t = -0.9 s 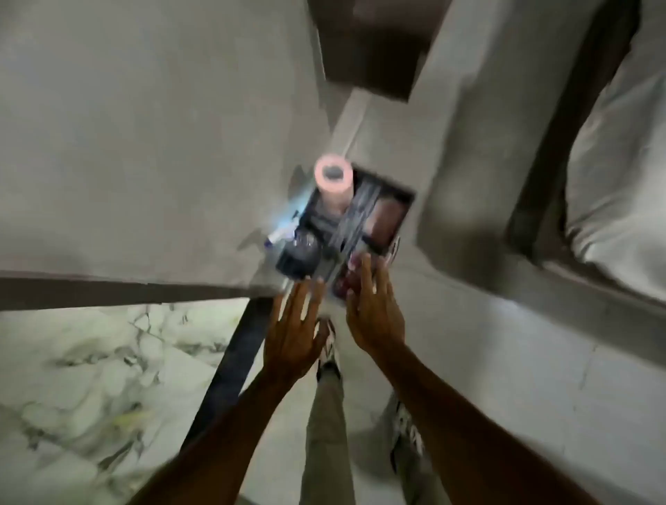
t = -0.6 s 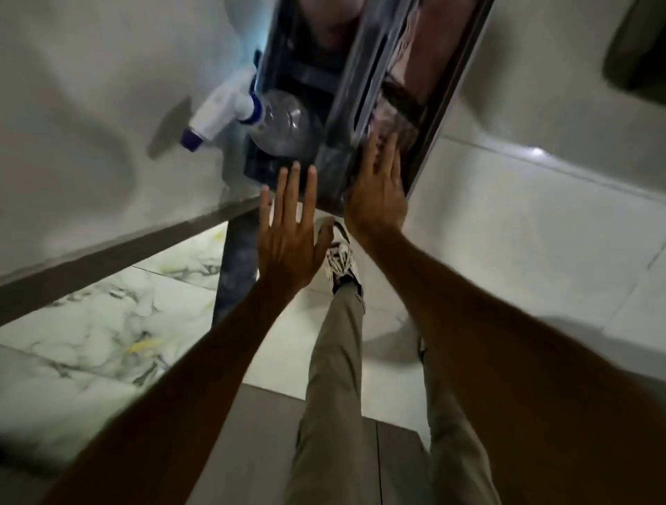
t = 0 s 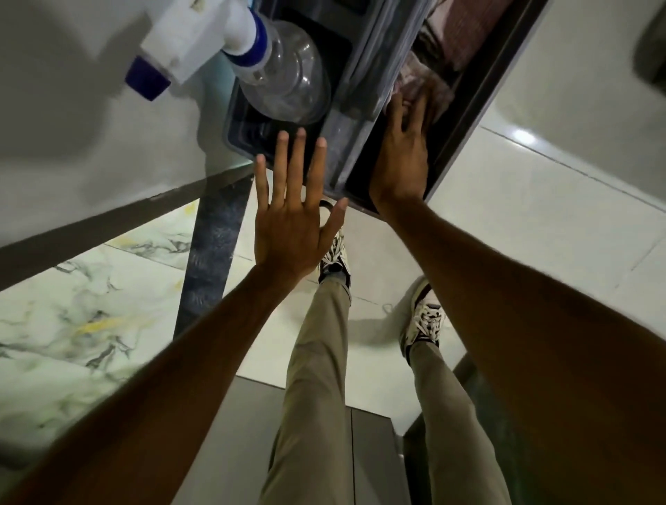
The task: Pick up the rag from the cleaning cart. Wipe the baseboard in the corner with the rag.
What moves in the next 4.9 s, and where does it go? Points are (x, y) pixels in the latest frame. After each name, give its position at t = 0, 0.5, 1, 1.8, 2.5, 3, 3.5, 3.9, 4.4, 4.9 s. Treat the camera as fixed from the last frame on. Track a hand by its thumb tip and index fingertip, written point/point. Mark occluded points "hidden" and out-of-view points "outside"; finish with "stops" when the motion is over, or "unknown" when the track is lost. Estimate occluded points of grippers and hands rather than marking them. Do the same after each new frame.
pink and white rag: (420, 85) (380, 478) outside (175, 291) (181, 316) (180, 306) (187, 274) (207, 253) (213, 296) (200, 329)
left hand: (341, 194)/(310, 141) (320, 244)/(266, 194) (251, 423)/(228, 387) (265, 285)/(244, 278) (261, 286)/(241, 279) (260, 287)/(240, 279) (257, 288)/(237, 281) (255, 289)/(237, 281) (251, 291)/(232, 286) (254, 306)/(235, 302)
right hand: (378, 154)/(401, 88) (398, 206)/(407, 161) (235, 349)/(230, 331) (196, 237)/(183, 219) (217, 254)/(200, 241) (205, 247)/(188, 230) (202, 224)/(188, 205) (233, 208)/(221, 188) (254, 247)/(241, 232) (245, 268)/(228, 259)

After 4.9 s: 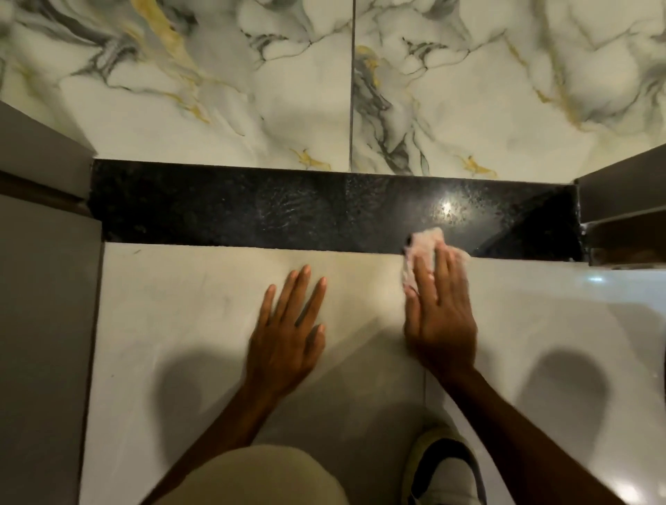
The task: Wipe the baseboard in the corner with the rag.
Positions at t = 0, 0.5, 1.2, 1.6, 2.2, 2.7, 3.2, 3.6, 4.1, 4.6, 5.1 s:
pink and white rag: (432, 258) (336, 202) (310, 233) (200, 192) (159, 189) (152, 174) (224, 167) (445, 214) (531, 246) (528, 257) (465, 230)
left hand: (318, 321)/(316, 279) (272, 317)/(256, 279) (260, 323)/(245, 281) (206, 311)/(179, 280) (194, 308)/(158, 283) (194, 307)/(149, 286) (194, 307)/(152, 283) (257, 314)/(230, 279) (366, 310)/(360, 263) stops
right hand: (418, 287)/(431, 251) (320, 232)/(326, 193) (302, 269)/(298, 229) (193, 220)/(188, 180) (151, 220)/(143, 179) (138, 201)/(132, 160) (207, 191)/(208, 152) (422, 237)/(440, 205) (503, 263)/(522, 232) (499, 274)/(519, 244) (440, 257)/(458, 222)

